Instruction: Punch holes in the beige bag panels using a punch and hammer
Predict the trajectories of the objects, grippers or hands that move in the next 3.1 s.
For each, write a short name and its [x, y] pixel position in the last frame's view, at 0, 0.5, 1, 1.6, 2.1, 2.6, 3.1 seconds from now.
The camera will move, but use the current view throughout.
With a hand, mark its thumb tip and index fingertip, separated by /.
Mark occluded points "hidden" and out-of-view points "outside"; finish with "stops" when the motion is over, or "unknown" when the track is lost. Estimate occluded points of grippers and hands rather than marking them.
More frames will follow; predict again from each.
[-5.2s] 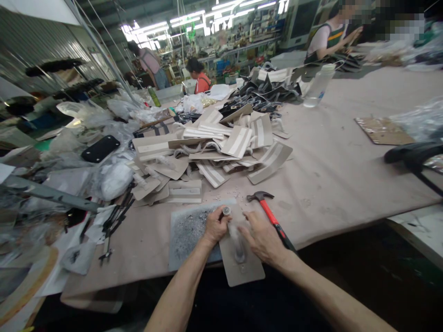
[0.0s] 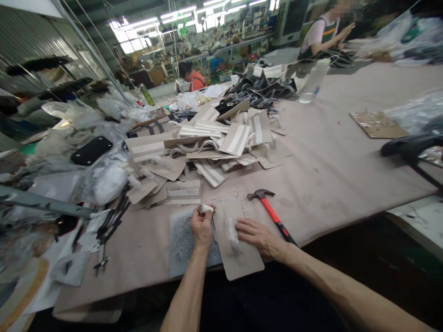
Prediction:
red-handled claw hammer: [274, 216] [274, 216] [274, 216] [274, 216] [273, 215] [271, 190] [294, 163]
metal hole punch: [205, 209] [215, 204] [217, 205] [218, 204] [221, 208] stops
left hand: [211, 209]/[206, 206] [222, 205]/[219, 200] [223, 206]/[220, 202] [223, 206]/[221, 203] [224, 211]/[225, 205] stops
right hand: [245, 248]/[234, 238] [247, 248]/[235, 238] [245, 251]/[234, 237] [244, 251]/[234, 237] [273, 227]/[275, 219] [266, 205]/[274, 213] [269, 193]/[274, 197]

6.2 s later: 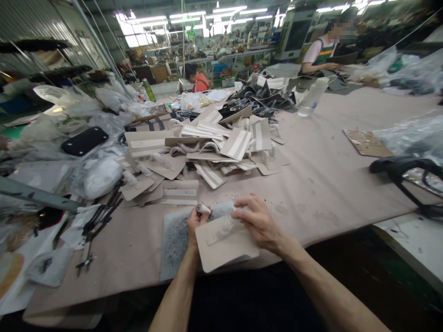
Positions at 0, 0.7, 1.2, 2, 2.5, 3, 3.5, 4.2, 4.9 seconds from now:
red-handled claw hammer: hidden [272, 230] [272, 230] [272, 230] [272, 230] [272, 230] [272, 230] [269, 233] [321, 193]
metal hole punch: [202, 209] [202, 210] [203, 209] [214, 209] [217, 211] [217, 212] [220, 213] stops
beige bag panel with handle: [226, 240] [227, 248] [233, 247] [230, 248] [231, 247] [231, 248] [234, 251] stops
left hand: [208, 211]/[205, 209] [206, 211]/[204, 207] [208, 211]/[206, 209] [219, 210]/[216, 206] [222, 214]/[219, 209] [223, 215]/[221, 211] [223, 218]/[224, 216] stops
right hand: [244, 219]/[233, 217] [251, 226]/[238, 221] [238, 254]/[237, 255] [233, 246]/[222, 222] [223, 242]/[224, 230] [223, 242]/[224, 229] [244, 227]/[244, 216] [262, 230]/[266, 234] [280, 217]/[283, 219]

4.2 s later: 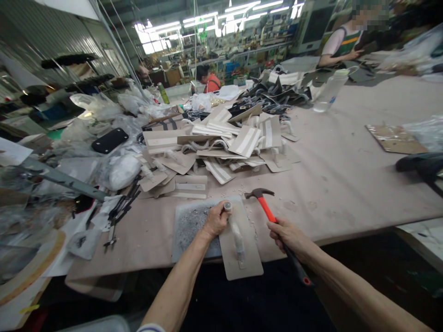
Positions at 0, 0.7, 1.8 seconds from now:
red-handled claw hammer: [274, 224] [318, 179] [274, 217]
right hand: [268, 222]/[272, 226] [280, 204]/[284, 206] [263, 220]/[262, 211]

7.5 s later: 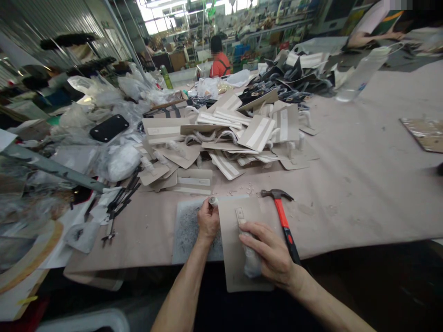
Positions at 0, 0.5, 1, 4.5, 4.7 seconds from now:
right hand: [256, 245]/[241, 241] [251, 238]/[238, 233] [250, 237]/[239, 231] [194, 193]/[190, 187] [250, 160]/[248, 162]

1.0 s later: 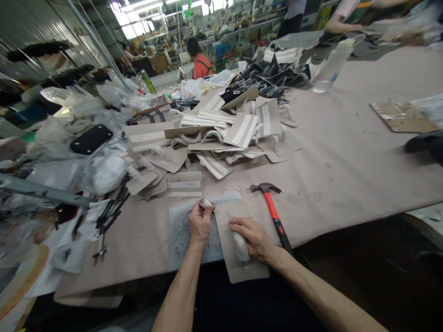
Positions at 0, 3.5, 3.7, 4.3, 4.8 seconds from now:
beige bag panel with handle: [184, 184] [184, 184] [184, 184] [183, 185] [239, 220]
right hand: [242, 234]/[230, 230] [181, 198]/[178, 192] [235, 159]/[233, 160] [187, 177]/[191, 181] [258, 254]/[240, 248]

